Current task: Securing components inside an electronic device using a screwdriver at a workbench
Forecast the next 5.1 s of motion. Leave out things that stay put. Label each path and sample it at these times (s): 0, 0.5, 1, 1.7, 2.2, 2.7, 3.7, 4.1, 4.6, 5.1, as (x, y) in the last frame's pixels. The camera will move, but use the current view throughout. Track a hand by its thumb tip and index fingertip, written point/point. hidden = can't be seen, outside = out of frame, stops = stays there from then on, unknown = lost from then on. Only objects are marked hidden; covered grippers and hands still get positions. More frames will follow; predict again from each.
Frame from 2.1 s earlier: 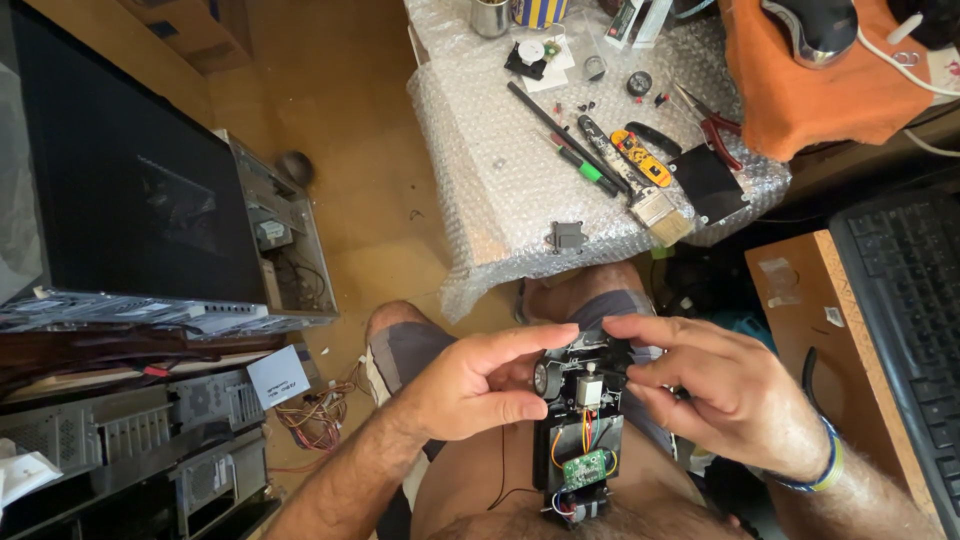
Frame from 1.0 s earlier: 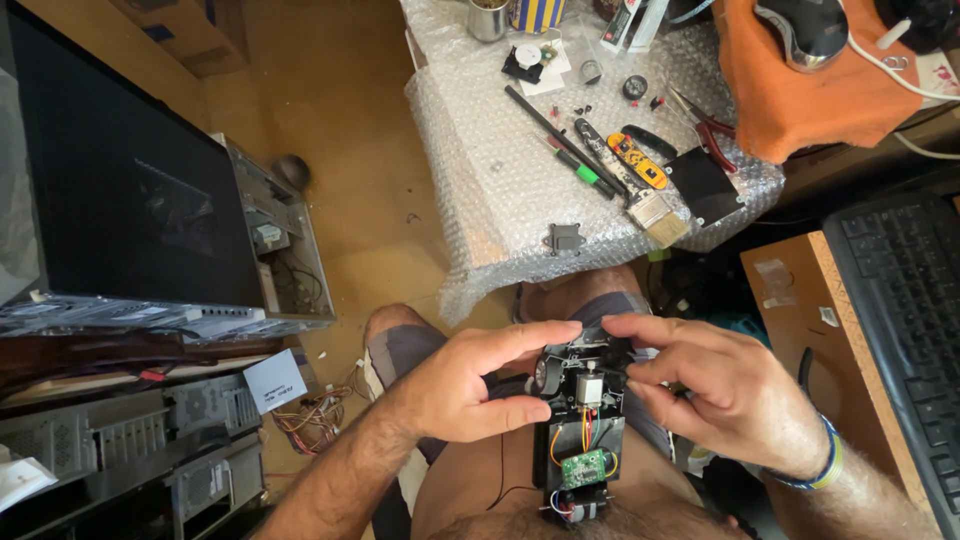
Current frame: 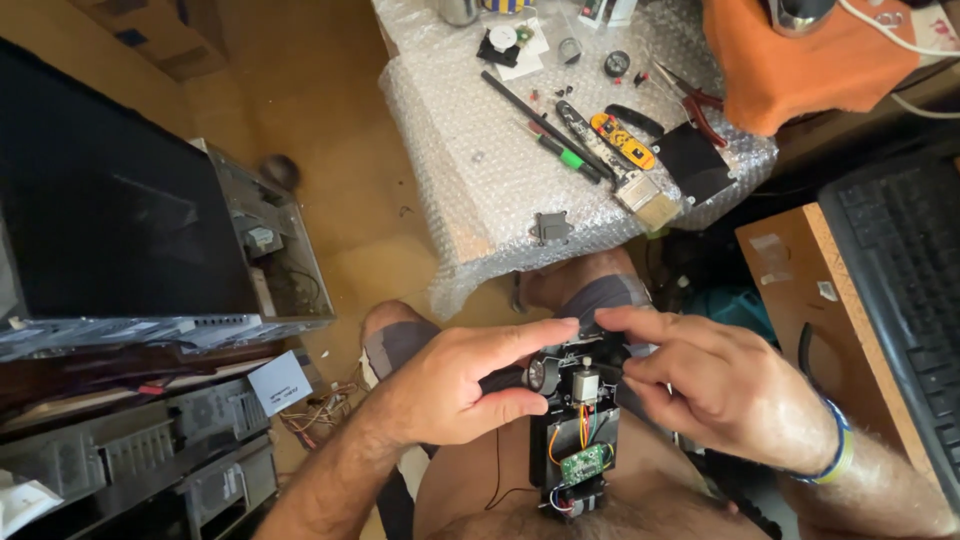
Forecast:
black toy car chassis with motor and circuit board: (578, 415) (582, 415) (604, 409) (609, 419) (596, 424) (601, 432) (610, 432) (598, 434) (593, 436) (587, 433)
thin black screwdriver: (670, 388) (695, 360) (696, 383) hidden hidden (650, 424) hidden hidden hidden hidden
left hand: (545, 405)/(569, 328) (551, 411)/(571, 328) (576, 405)/(602, 324) (589, 413)/(616, 329) (576, 425)/(598, 330) (576, 438)/(598, 343) (580, 430)/(601, 334) (564, 425)/(591, 336) (554, 402)/(584, 340) (530, 384)/(584, 338)
right hand: (631, 382)/(642, 375) (692, 367)/(697, 364) (715, 395)/(720, 375) (665, 410)/(654, 381) (646, 423)/(637, 393) (669, 443)/(681, 429) (640, 427)/(630, 399) (630, 424)/(619, 398) (621, 421)/(611, 396) (618, 417)/(608, 394)

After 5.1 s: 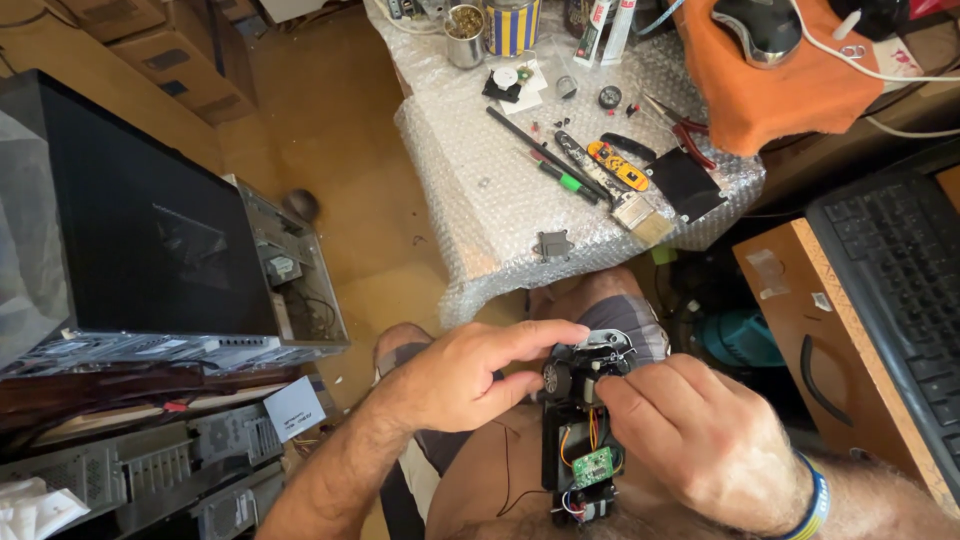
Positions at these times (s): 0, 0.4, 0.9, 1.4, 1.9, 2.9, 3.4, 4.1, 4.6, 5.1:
thin black screwdriver: hidden hidden hidden hidden hidden hidden hidden hidden (644, 401) (665, 401)
left hand: (534, 380)/(582, 334) (536, 385)/(582, 336) (514, 391)/(581, 335) (528, 386)/(580, 339) (528, 392)/(576, 339) (529, 389)/(574, 340) (518, 396)/(576, 336) (516, 404)/(574, 335) (535, 410)/(549, 331) (550, 408)/(572, 332)
right hand: (615, 407)/(605, 385) (616, 404)/(604, 387) (621, 405)/(604, 386) (613, 403)/(603, 388) (611, 403)/(601, 388) (608, 406)/(598, 390) (609, 404)/(599, 388) (608, 406)/(598, 387) (665, 409)/(667, 404) (684, 411)/(692, 396)

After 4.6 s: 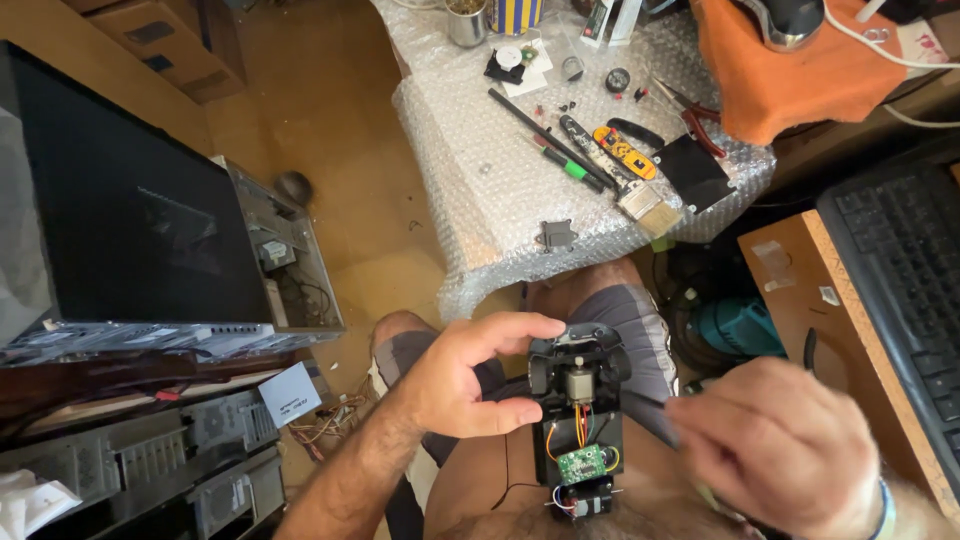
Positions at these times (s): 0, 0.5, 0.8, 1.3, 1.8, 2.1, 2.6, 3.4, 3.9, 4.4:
black toy car chassis with motor and circuit board: (579, 418) (607, 413) (615, 411) (613, 411) (612, 415) (612, 417) (610, 419) (629, 407) (629, 406) (619, 411)
thin black screwdriver: (654, 402) (675, 401) (657, 381) (642, 368) (646, 377) (641, 377) (645, 380) (706, 393) (703, 388) (706, 378)
left hand: (540, 410)/(556, 329) (556, 408)/(580, 330) (549, 394)/(590, 327) (550, 392)/(594, 327) (557, 386)/(596, 333) (561, 385)/(598, 332) (565, 392)/(601, 334) (571, 389)/(606, 323) (580, 369)/(607, 326) (568, 395)/(603, 330)
right hand: (676, 410)/(678, 406) (694, 412)/(703, 397) (677, 389)/(679, 376) (663, 383)/(662, 366) (662, 384)/(660, 370) (657, 382)/(653, 368) (662, 383)/(662, 373) (722, 400)/(722, 382) (721, 399)/(722, 381) (728, 383)/(719, 375)

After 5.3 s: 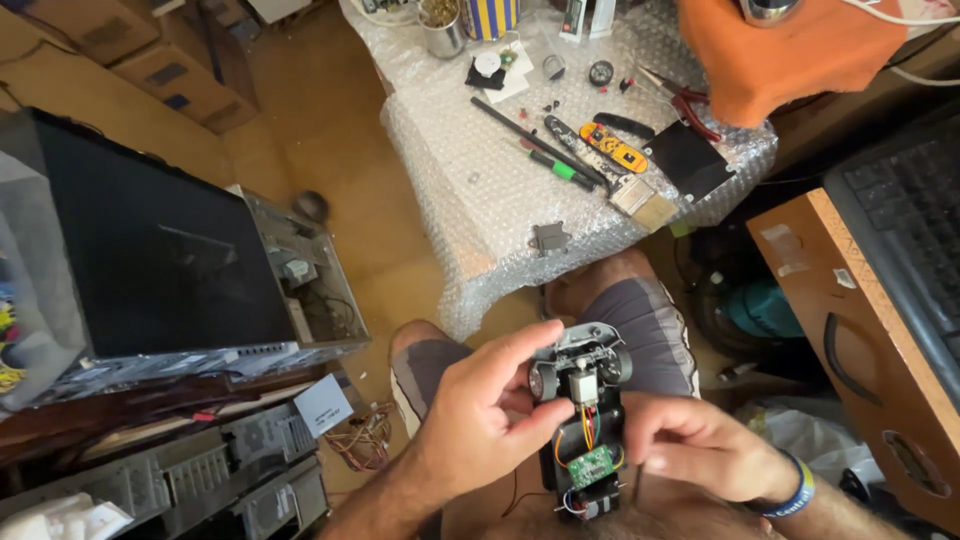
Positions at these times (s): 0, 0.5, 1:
black toy car chassis with motor and circuit board: (583, 418) (543, 314) (539, 298)
thin black screwdriver: (638, 480) (583, 364) (581, 346)
left hand: (565, 409)/(558, 330) (528, 313)/(484, 217) (518, 306)/(484, 240)
right hand: (640, 447)/(638, 456) (594, 347)/(588, 347) (592, 330)/(586, 328)

